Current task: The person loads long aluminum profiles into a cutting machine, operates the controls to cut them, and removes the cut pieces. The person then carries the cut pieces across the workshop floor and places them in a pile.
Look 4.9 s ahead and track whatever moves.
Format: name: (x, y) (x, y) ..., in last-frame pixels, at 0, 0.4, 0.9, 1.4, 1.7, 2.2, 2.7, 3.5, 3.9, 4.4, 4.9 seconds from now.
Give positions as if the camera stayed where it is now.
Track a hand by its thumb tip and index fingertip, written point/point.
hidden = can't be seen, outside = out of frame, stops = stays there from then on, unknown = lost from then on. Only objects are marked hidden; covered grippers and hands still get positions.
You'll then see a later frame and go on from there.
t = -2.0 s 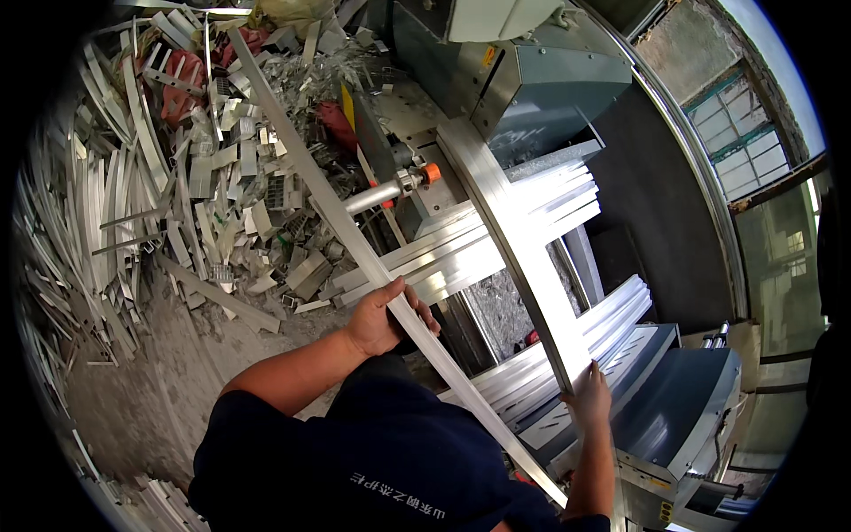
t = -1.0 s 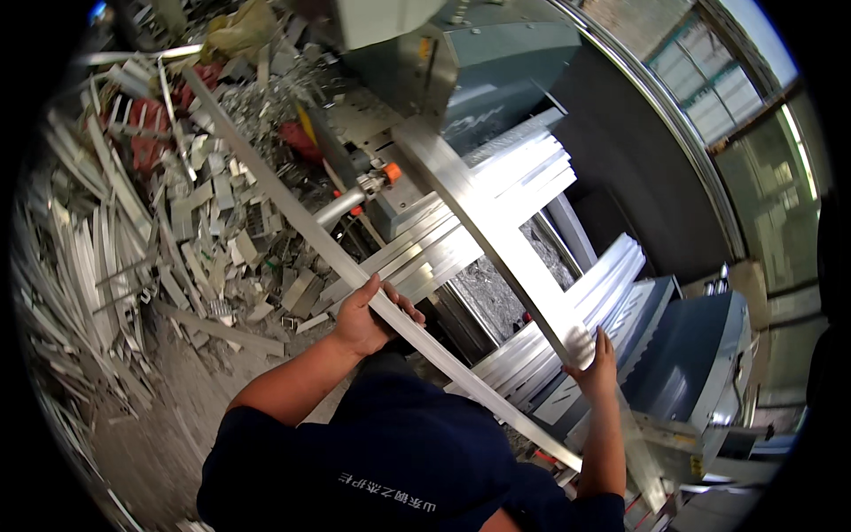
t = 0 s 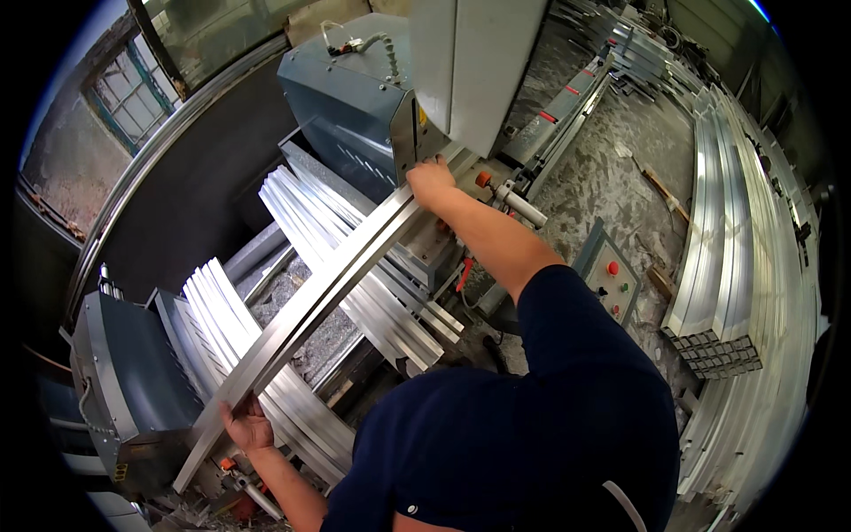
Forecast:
long aluminum profile: (339, 290) (309, 318) (292, 333) (303, 330) (325, 300) (347, 274) (361, 250) (352, 256) (349, 268) (305, 319) (295, 328)
long aluminum profile: (326, 275) (288, 307) (283, 319) (308, 310) (328, 284) (336, 260) (359, 235) (355, 239) (342, 252) (290, 304) (280, 315)
left hand: (217, 402)/(228, 389) (229, 368)/(239, 359) (263, 342)/(275, 361) (316, 298)/(303, 298) (350, 314)/(314, 277) (342, 301)/(305, 264) (335, 302)/(299, 263) (332, 305)/(295, 268) (340, 299)/(304, 264) (349, 295)/(311, 262) (347, 297)/(308, 263)
right hand: (421, 188)/(417, 185) (417, 211)/(408, 182) (435, 253)/(428, 235) (479, 307)/(477, 297) (578, 324)/(586, 327) (586, 365)/(598, 364) (586, 355)/(595, 362) (619, 287)/(625, 296) (620, 289)/(629, 298) (626, 284)/(633, 289) (625, 282)/(636, 284)

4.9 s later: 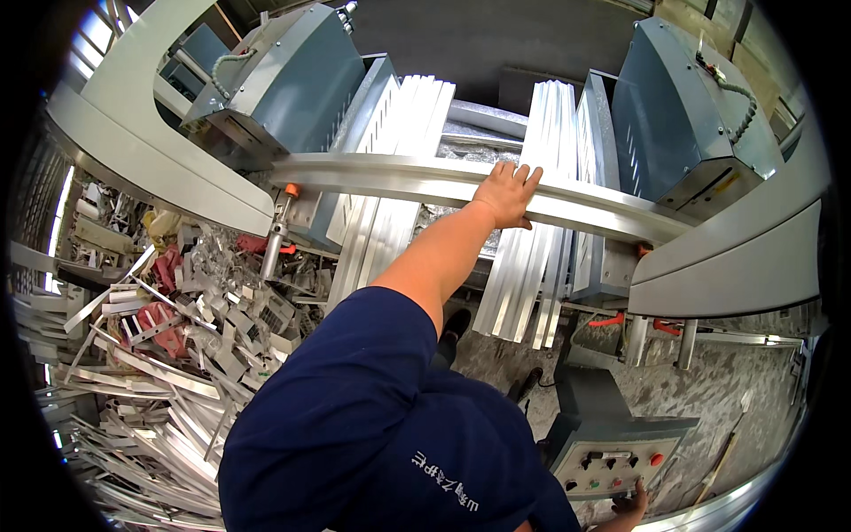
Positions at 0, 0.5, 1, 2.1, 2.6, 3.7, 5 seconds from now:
long aluminum profile: (472, 193) (477, 194) (474, 194) (477, 194) (474, 189) (493, 198) (476, 198)
long aluminum profile: (472, 173) (478, 173) (474, 173) (478, 173) (474, 170) (497, 175) (477, 178)
left hand: (532, 225)/(539, 169) (533, 221)/(541, 169) (531, 225)/(539, 170) (532, 223)/(540, 171) (537, 195)/(537, 169) (511, 186)/(484, 175) (512, 187)/(491, 174)

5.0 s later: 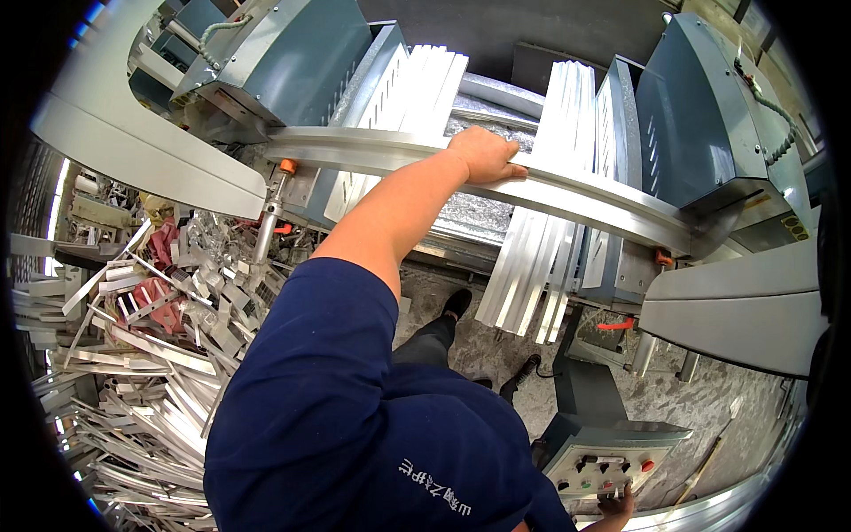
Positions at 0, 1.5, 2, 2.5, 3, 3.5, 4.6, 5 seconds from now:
long aluminum profile: (485, 184) (480, 184) (479, 185) (475, 185) (488, 180) (488, 181) (504, 184) (496, 188)
long aluminum profile: (488, 161) (483, 161) (483, 161) (478, 161) (491, 157) (493, 159) (510, 166) (502, 169)
left hand: (527, 175)/(502, 157) (527, 174)/(502, 156) (526, 173)/(502, 155) (526, 174)/(500, 156) (521, 170)/(496, 155) (525, 170)/(502, 154) (503, 210)/(508, 159) (477, 173)/(479, 165)
right hand: (631, 483)/(615, 488) (632, 483)/(617, 490) (632, 482)/(617, 489) (633, 481)/(618, 487) (616, 479)/(608, 484) (561, 486)/(561, 493) (542, 432)/(553, 435) (519, 345)/(536, 336)

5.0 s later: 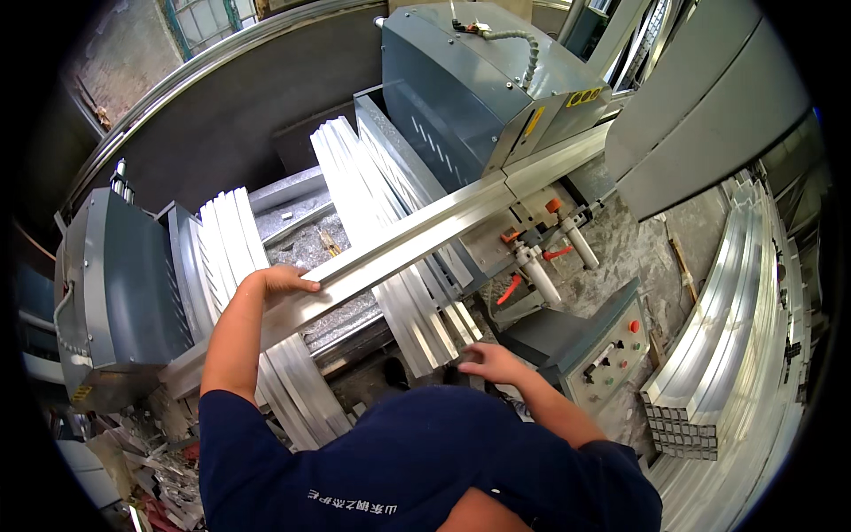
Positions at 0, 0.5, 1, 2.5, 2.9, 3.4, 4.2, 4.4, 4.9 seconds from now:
long aluminum profile: (343, 286) (343, 301) (330, 309) (265, 311) hidden hidden hidden hidden hidden
long aluminum profile: (335, 269) (334, 286) (312, 300) (254, 316) hidden hidden hidden hidden hidden
single short aluminum tube: hidden hidden hidden hidden (262, 339) (264, 313) (364, 253) stops
left hand: (322, 290)/(317, 278) (315, 304)/(319, 308) (302, 350)/(314, 353) (279, 352)/(262, 353) (288, 392)/(277, 393) (300, 365)/(289, 372) (432, 295)/(393, 289) (411, 300)/(382, 286) (409, 317)/(386, 298)
right hand: (461, 368)/(465, 349) (341, 300)/(331, 303) (318, 323)/(310, 331) (463, 351)/(463, 330) (463, 357)/(460, 338) (460, 361)/(459, 343) (499, 378)/(502, 359) stops

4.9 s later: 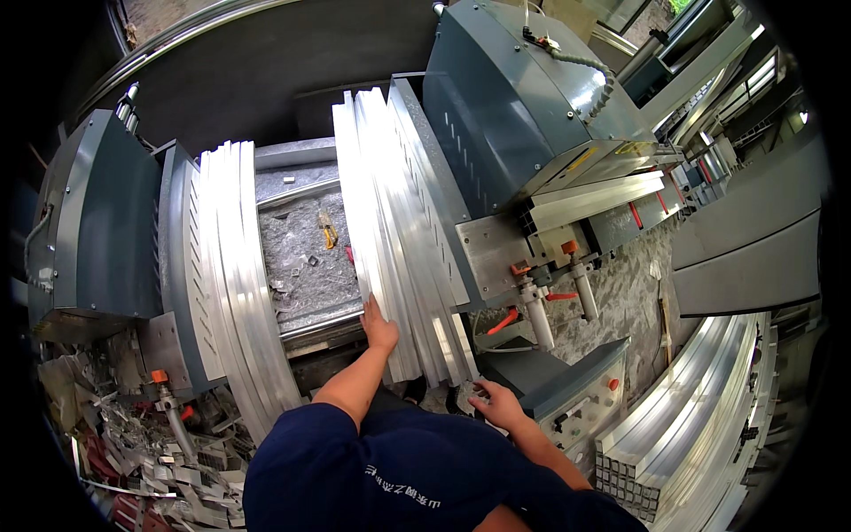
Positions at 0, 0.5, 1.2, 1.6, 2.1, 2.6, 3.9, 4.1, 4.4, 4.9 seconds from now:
bundle of cut aluminum tubes: (601, 198) (601, 198) (601, 198) (601, 198) (598, 199) (596, 199) (673, 305) (696, 410) outside outside
left hand: (391, 320)/(372, 295) (390, 323)/(378, 311) (336, 339)/(327, 336) (366, 328)/(360, 321) (452, 295)/(453, 276) (457, 316)/(455, 293) (574, 358)/(595, 313) (585, 427)/(626, 389) (573, 529)/(615, 508) outside
right hand: (470, 401)/(476, 384) (509, 409)/(511, 397) (567, 428)/(587, 415) (579, 419)/(596, 411) (593, 352)/(603, 342) (591, 208)/(562, 213) (643, 301)/(625, 273) (675, 399)/(670, 360) (630, 511)/(637, 485) outside

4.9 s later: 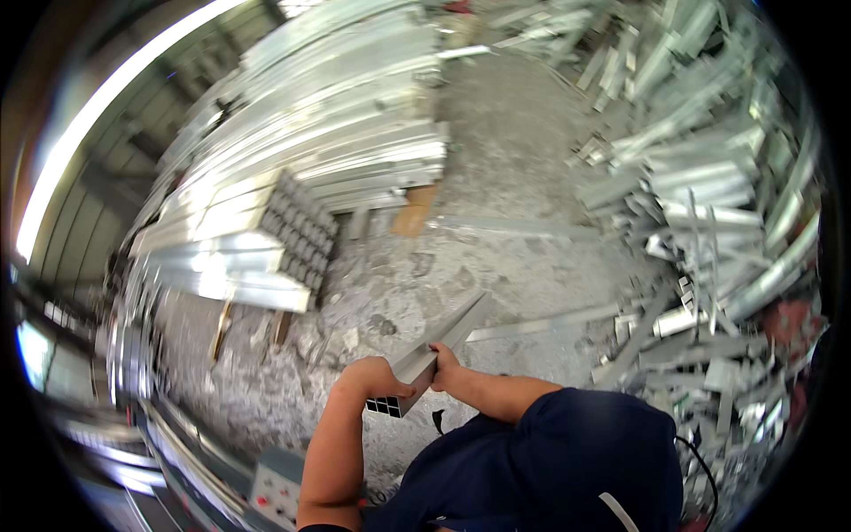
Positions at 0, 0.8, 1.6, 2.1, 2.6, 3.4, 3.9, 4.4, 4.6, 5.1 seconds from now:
bundle of cut aluminum tubes: (428, 352) (481, 181) (498, 93) (506, 56) (512, 41) (509, 11) outside outside outside outside
left hand: (408, 395)/(382, 384) (449, 197)/(438, 190) (472, 92)/(467, 91) (488, 57)/(486, 59) (504, 38)/(500, 40) (505, 9)/(502, 11) outside/(499, 1) outside outside outside
right hand: (428, 338)/(415, 347) (492, 200)/(480, 206) (500, 116)/(489, 121) (514, 78)/(507, 85) (522, 60)/(516, 65) (518, 26)/(512, 30) (510, 13)/(504, 16) (498, 4)/(495, 8) (493, 3)/(489, 6) outside/(476, 2)

